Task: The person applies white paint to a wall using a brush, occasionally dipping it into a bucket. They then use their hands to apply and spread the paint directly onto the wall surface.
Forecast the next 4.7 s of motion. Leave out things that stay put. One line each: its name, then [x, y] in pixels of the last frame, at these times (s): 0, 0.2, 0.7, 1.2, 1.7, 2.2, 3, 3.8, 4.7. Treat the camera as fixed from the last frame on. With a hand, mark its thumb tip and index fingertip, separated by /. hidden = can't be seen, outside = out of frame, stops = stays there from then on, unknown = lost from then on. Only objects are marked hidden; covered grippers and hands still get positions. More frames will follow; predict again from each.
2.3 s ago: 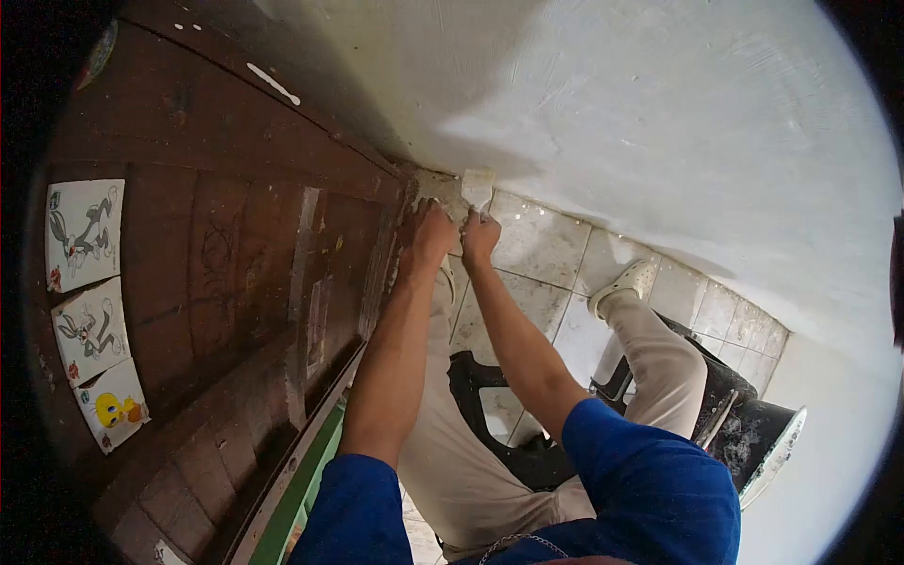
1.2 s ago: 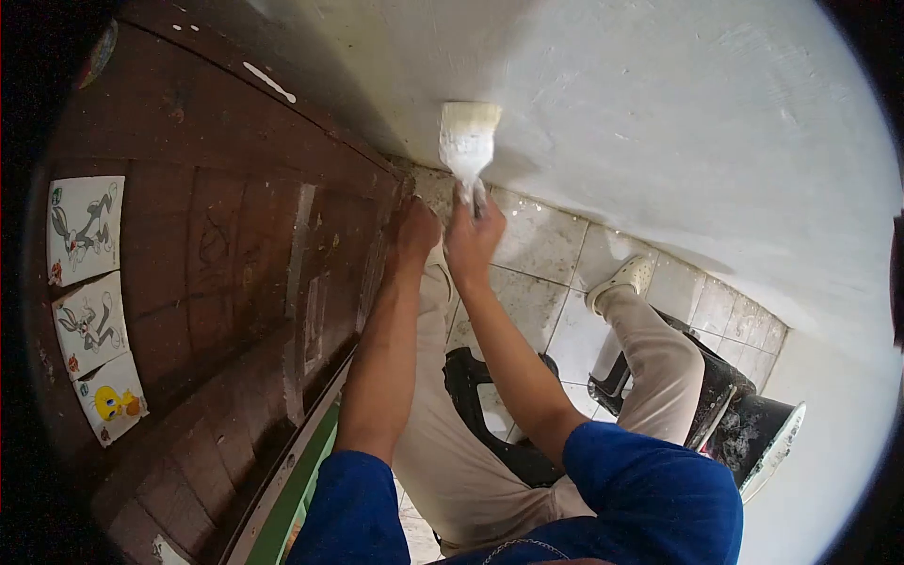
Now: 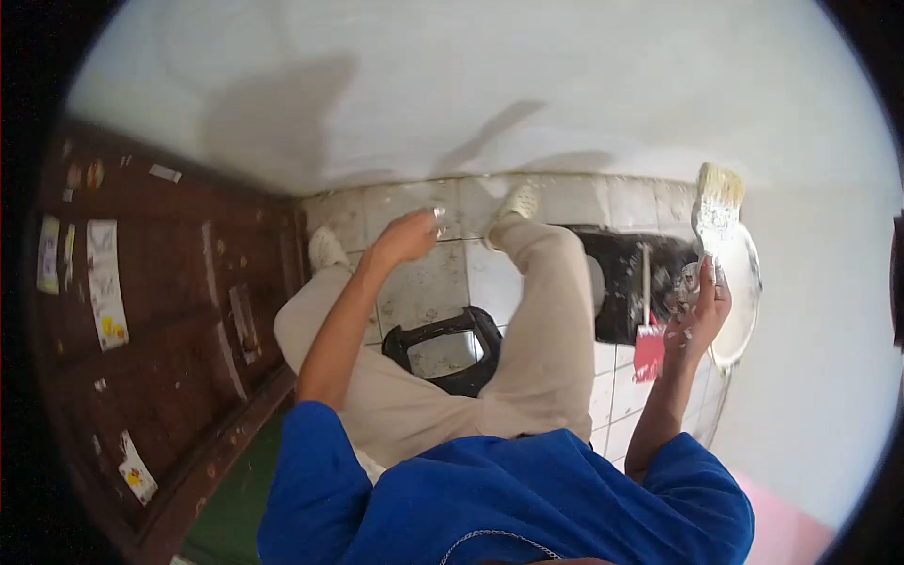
wide paintbrush: [713, 223] [766, 296] [708, 312] [700, 311] [739, 332] [732, 318] [734, 330] [738, 357] [750, 250]
left hand: [435, 227]/[435, 212] [555, 277]/[559, 255] [710, 335]/[720, 306] [700, 337]/[715, 309] [698, 336]/[715, 308] [700, 340]/[716, 311] [695, 337]/[713, 310] [688, 338]/[704, 310] [359, 245]/[350, 240]
right hand: [707, 258]/[699, 253] [758, 321]/[752, 322] [718, 323]/[719, 322] [712, 322]/[712, 324] [748, 350]/[744, 348] [737, 334]/[739, 332] [738, 354]/[741, 345] [735, 381]/[738, 374] [749, 304]/[740, 276]

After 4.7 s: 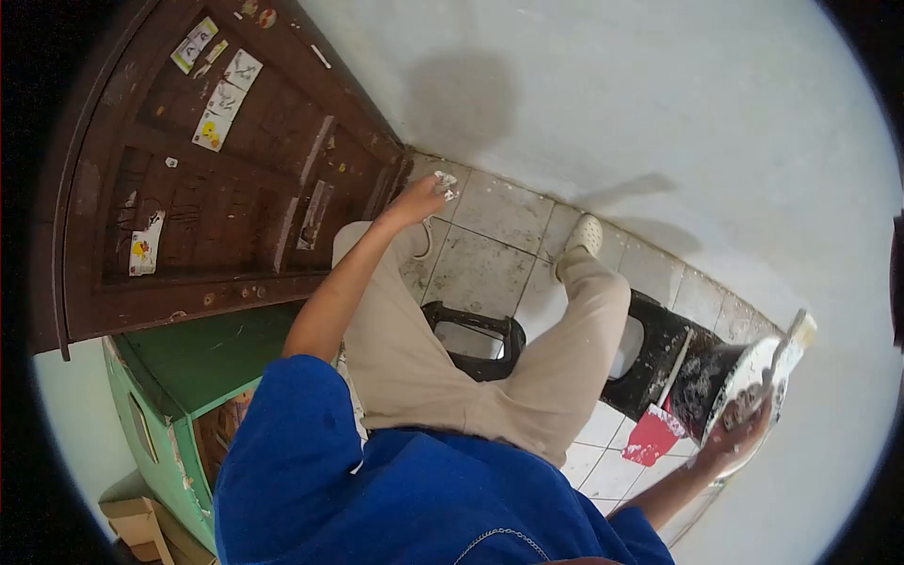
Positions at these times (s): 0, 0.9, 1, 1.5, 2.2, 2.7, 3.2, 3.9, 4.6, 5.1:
wide paintbrush: [784, 360] [418, 149] [419, 148] [416, 139] [419, 137] [417, 128] [412, 126] [416, 149] [411, 127] [396, 102]
left hand: [452, 195]/[445, 190] [393, 145]/[385, 142] [393, 147]/[386, 142] [394, 146]/[386, 140] [398, 141]/[392, 138] [398, 134]/[392, 133] [391, 131]/[387, 133] [375, 112]/[376, 121] [373, 113]/[375, 121] [362, 112]/[364, 120]
right hand: [763, 411]/[764, 386] [413, 159]/[414, 166] [413, 157]/[413, 166] [408, 150]/[411, 153] [412, 147]/[417, 152] [408, 141]/[415, 147] [403, 135]/[409, 141] [411, 157]/[413, 167] [403, 138]/[408, 143] [390, 113]/[389, 121]

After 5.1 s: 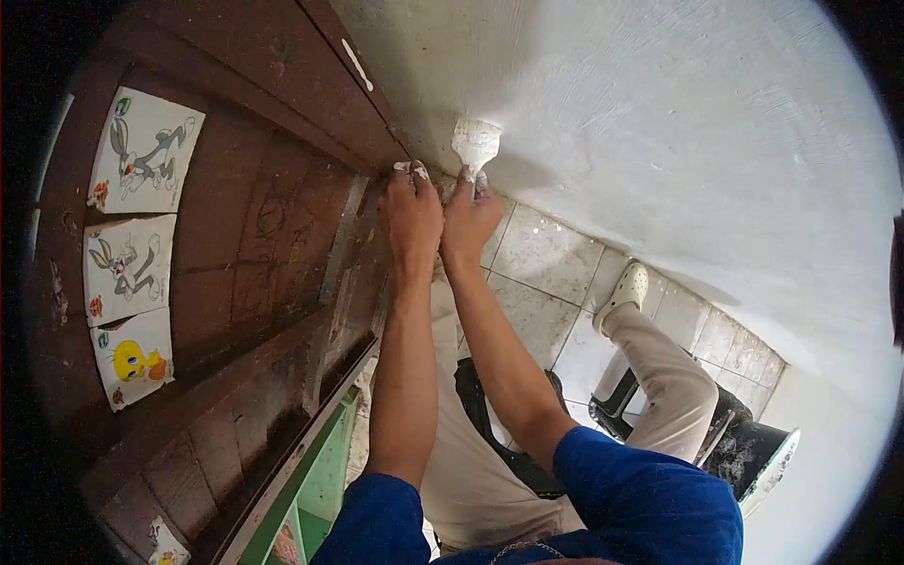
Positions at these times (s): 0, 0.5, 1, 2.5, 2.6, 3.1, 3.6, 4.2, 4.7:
wide paintbrush: [475, 150] [489, 170] [489, 146] [506, 168] [518, 156] [520, 174] [542, 192] [513, 158] [496, 203]
left hand: [418, 167]/[415, 172] [423, 166]/[422, 171] [428, 167]/[424, 171] [437, 165]/[433, 172] [438, 168]/[435, 175] [442, 169]/[438, 176] stops
right hand: [466, 172]/[459, 179] [492, 222]/[500, 204] [492, 198]/[501, 175] [524, 211]/[526, 192] [530, 210]/[534, 190] [523, 216]/[530, 197] [549, 231]/[556, 212] [521, 210]/[527, 191] [496, 214]/[494, 226]

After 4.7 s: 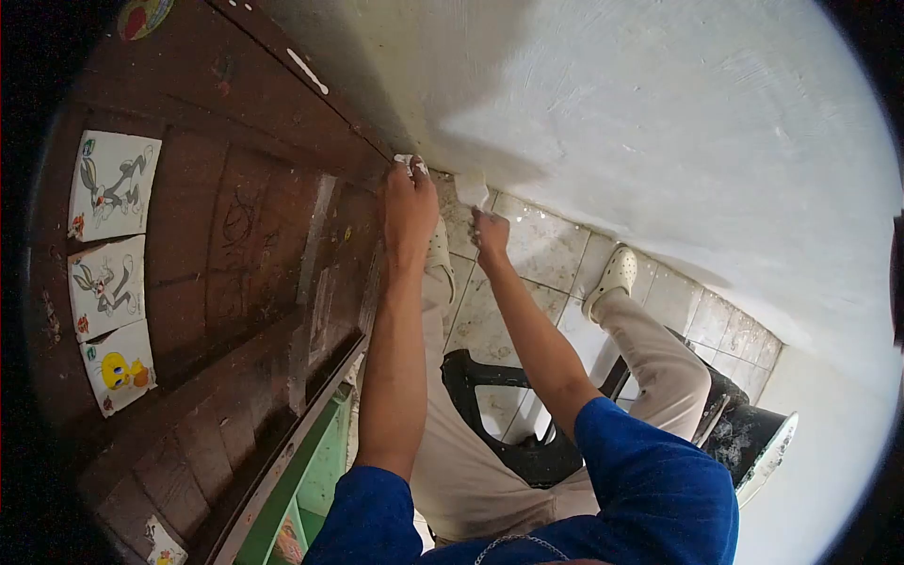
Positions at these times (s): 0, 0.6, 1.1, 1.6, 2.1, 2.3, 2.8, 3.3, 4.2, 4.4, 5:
wide paintbrush: [473, 194] [479, 166] [448, 180] [449, 200] [496, 209] [530, 182] [518, 216] [576, 239] [780, 458] [771, 492] [767, 498]
left hand: [414, 163]/[414, 172] [409, 162]/[409, 168] [412, 160]/[410, 165] [411, 162]/[409, 169] [421, 161]/[421, 168] [434, 163]/[430, 169] [463, 168]/[457, 171] [498, 181]/[488, 182] [669, 407]/[669, 389] [701, 450]/[703, 436] [731, 513]/[750, 492]
right hand: [474, 205]/[472, 217] [479, 180]/[477, 189] [446, 187]/[443, 192] [445, 217]/[440, 222] [494, 223]/[492, 233] [529, 198]/[526, 205] [513, 220]/[510, 229] [575, 262]/[571, 272] [764, 474]/[762, 469] [754, 506]/[754, 501] [759, 514]/[765, 506]

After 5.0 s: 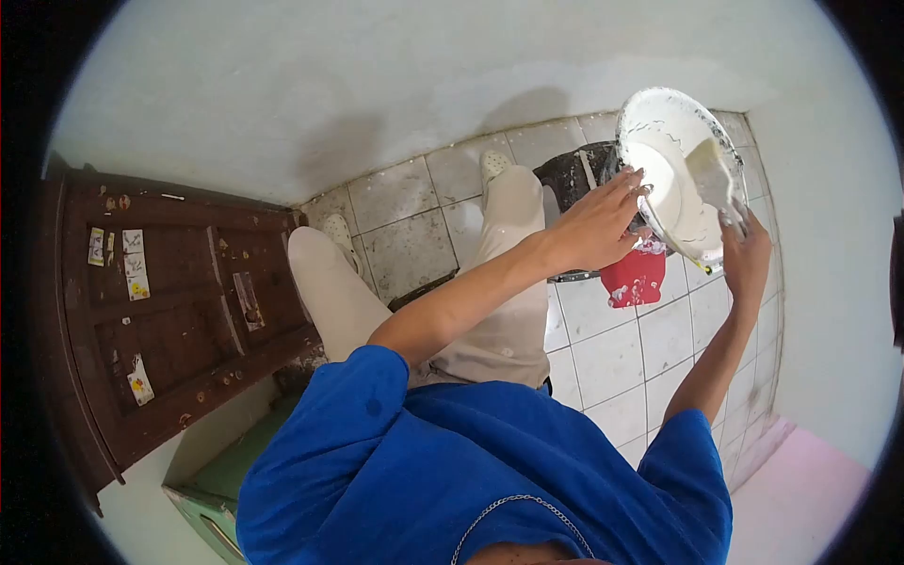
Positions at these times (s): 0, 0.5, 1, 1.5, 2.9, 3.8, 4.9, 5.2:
wide paintbrush: [715, 184] [669, 204] [652, 208] [714, 209] hidden hidden hidden hidden
paint-splattered black plastic stool: [572, 184] [572, 184] [572, 184] [572, 184] [572, 184] [579, 214] [573, 230] [585, 227]
red scoop with white handle: [631, 274] [631, 274] [631, 274] [631, 274] [631, 274] [631, 274] [650, 276] [666, 273]
left hand: [641, 233]/[641, 188] [632, 232]/[635, 192] [632, 233]/[638, 193] [633, 231]/[638, 192] [634, 206]/[637, 174] [571, 175]/[573, 196] [591, 188]/[580, 166] [605, 195]/[595, 172]
right hand: [728, 212]/[735, 200] [684, 207]/[682, 193] [673, 213]/[669, 202] [720, 239]/[729, 228] [717, 222]/[719, 217] [609, 251]/[604, 249] [614, 263]/[613, 263] [636, 263]/[632, 262]

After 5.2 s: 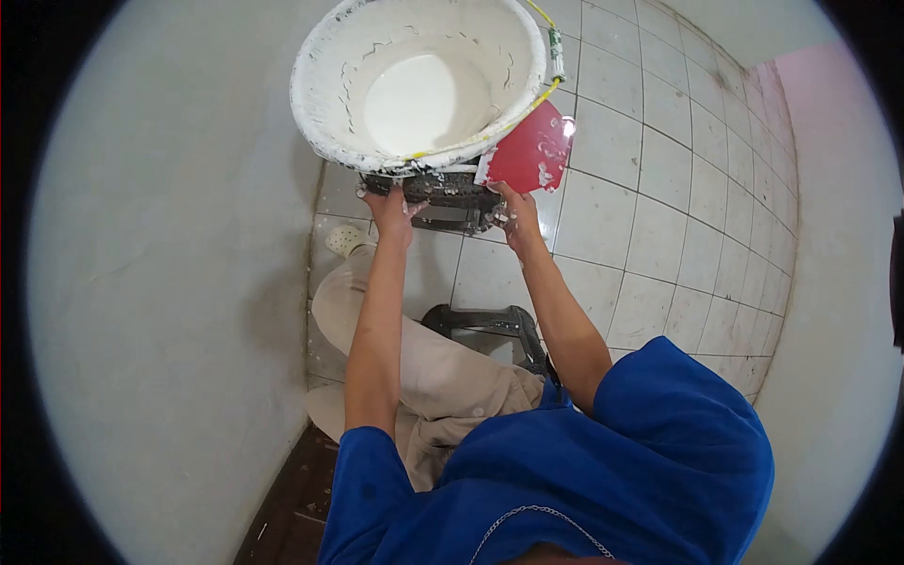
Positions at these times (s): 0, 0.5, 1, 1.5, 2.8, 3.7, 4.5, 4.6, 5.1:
paint bucket with yellow handle: [420, 82] [426, 61] [435, 45] stops
paint-splattered black plastic stool: [438, 198] [441, 178] [439, 157] stops
red scoop with white handle: [527, 153] [526, 134] stops
black plastic stool: [487, 335] [487, 335] [487, 335] hidden [413, 384] [390, 372] [383, 327] stops
left hand: [401, 182]/[374, 176] [401, 164]/[379, 161] [329, 245]/[340, 218] [298, 427]/[293, 405] [418, 342]/[411, 348] [389, 337]/[411, 344] [360, 293]/[366, 290] [339, 304]/[347, 297] [287, 242]/[283, 231]
right hand: [494, 185]/[493, 184] [501, 158]/[495, 158] [526, 233]/[517, 222] [516, 278]/[506, 257] [311, 344]/[306, 334] [285, 330]/[283, 322] [268, 248]/[261, 239] [313, 243]/[297, 227] [476, 13]/[482, 7]

